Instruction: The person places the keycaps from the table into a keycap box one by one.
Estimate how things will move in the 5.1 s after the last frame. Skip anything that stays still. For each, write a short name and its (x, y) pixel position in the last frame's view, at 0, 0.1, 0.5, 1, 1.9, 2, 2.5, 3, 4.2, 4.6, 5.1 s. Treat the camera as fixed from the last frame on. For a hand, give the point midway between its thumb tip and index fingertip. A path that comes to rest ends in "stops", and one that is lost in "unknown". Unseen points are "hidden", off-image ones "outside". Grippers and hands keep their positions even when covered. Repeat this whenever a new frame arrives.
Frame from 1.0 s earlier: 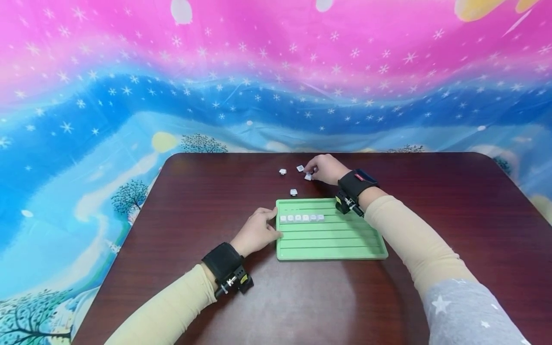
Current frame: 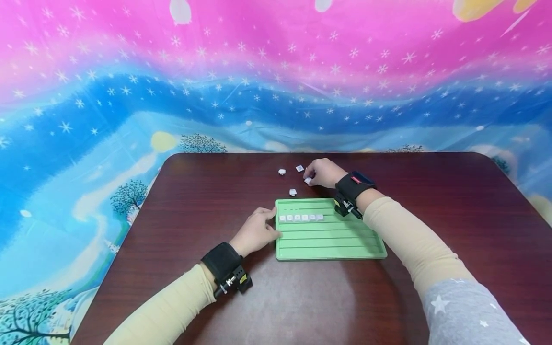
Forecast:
white keycap: (308, 180) (308, 180) (310, 180) (309, 180) (315, 188) (316, 189) (316, 193) (320, 197) (328, 217) stops
right hand: (310, 182) (310, 183) (311, 183) (310, 182) (316, 191) (317, 192) (319, 196) (322, 201) (332, 220) stops

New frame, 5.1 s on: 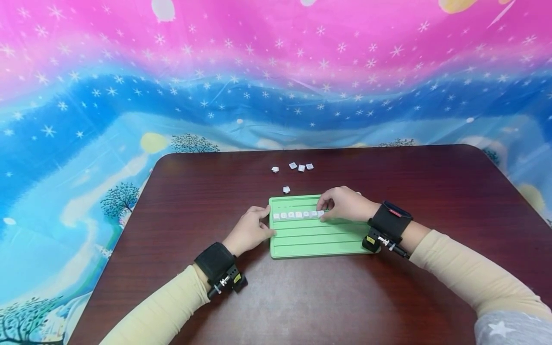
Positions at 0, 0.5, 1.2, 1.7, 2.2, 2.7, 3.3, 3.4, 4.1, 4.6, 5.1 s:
right hand: (323, 218) (323, 218) (326, 209) (308, 189) (291, 189) (285, 189) (287, 190) (287, 191) (289, 192) (293, 191) (298, 197)

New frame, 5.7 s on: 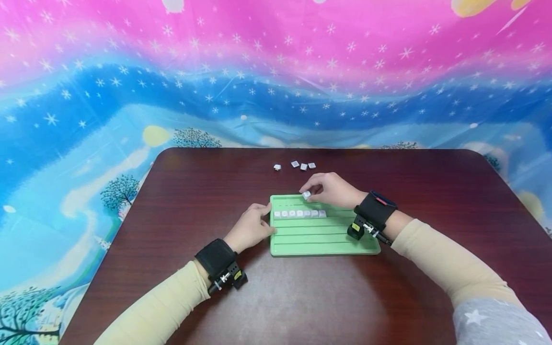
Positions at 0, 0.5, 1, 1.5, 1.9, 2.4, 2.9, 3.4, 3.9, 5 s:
white keycap: (306, 195) (316, 196) (326, 203) (330, 212) stops
right hand: (307, 198) (317, 200) (328, 206) (332, 215) (332, 217) (332, 217) (332, 216) (331, 217) (332, 208) (309, 165)

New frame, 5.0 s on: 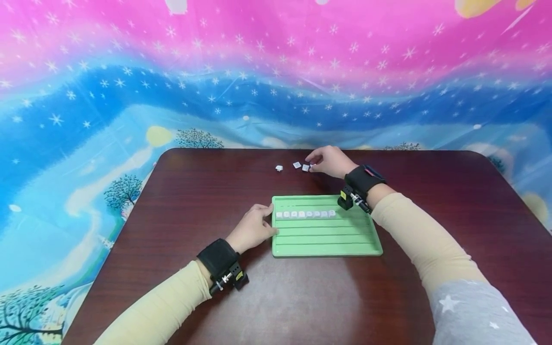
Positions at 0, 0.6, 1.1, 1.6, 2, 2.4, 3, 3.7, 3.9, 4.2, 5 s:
white keycap: (305, 168) (304, 168) (304, 169) (304, 171) (307, 172) (311, 173) (317, 176) (320, 184) (321, 185) (321, 188) (328, 194)
right hand: (311, 165) (306, 168) (305, 169) (306, 172) (310, 174) (313, 176) (318, 177) (322, 186) (322, 188) (323, 191) (331, 197)

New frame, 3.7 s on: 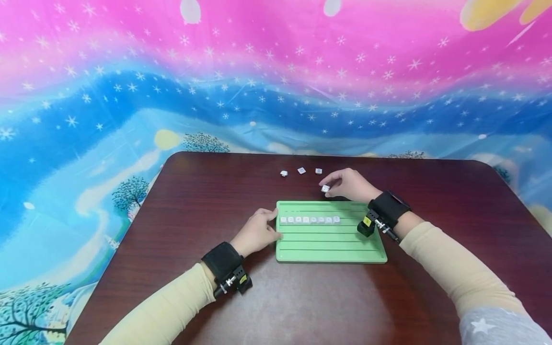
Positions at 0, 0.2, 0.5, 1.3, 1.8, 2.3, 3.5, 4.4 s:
white keycap: (325, 189) (326, 190) (326, 193) (333, 199) (340, 205) (348, 212) (344, 219) (343, 218)
right hand: (327, 191) (327, 193) (328, 196) (336, 202) (343, 209) (351, 217) (345, 224) (343, 223)

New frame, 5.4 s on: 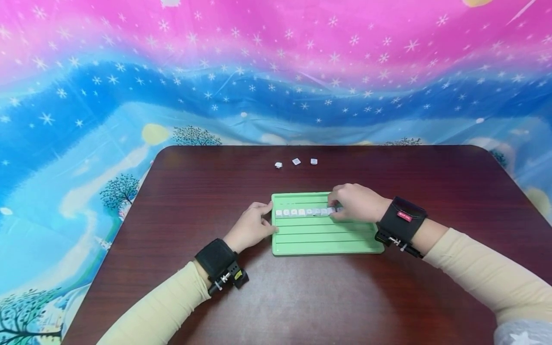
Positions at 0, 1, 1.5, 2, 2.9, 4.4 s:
right hand: (334, 215) (342, 214) (319, 213) (317, 216) (335, 213) (344, 214)

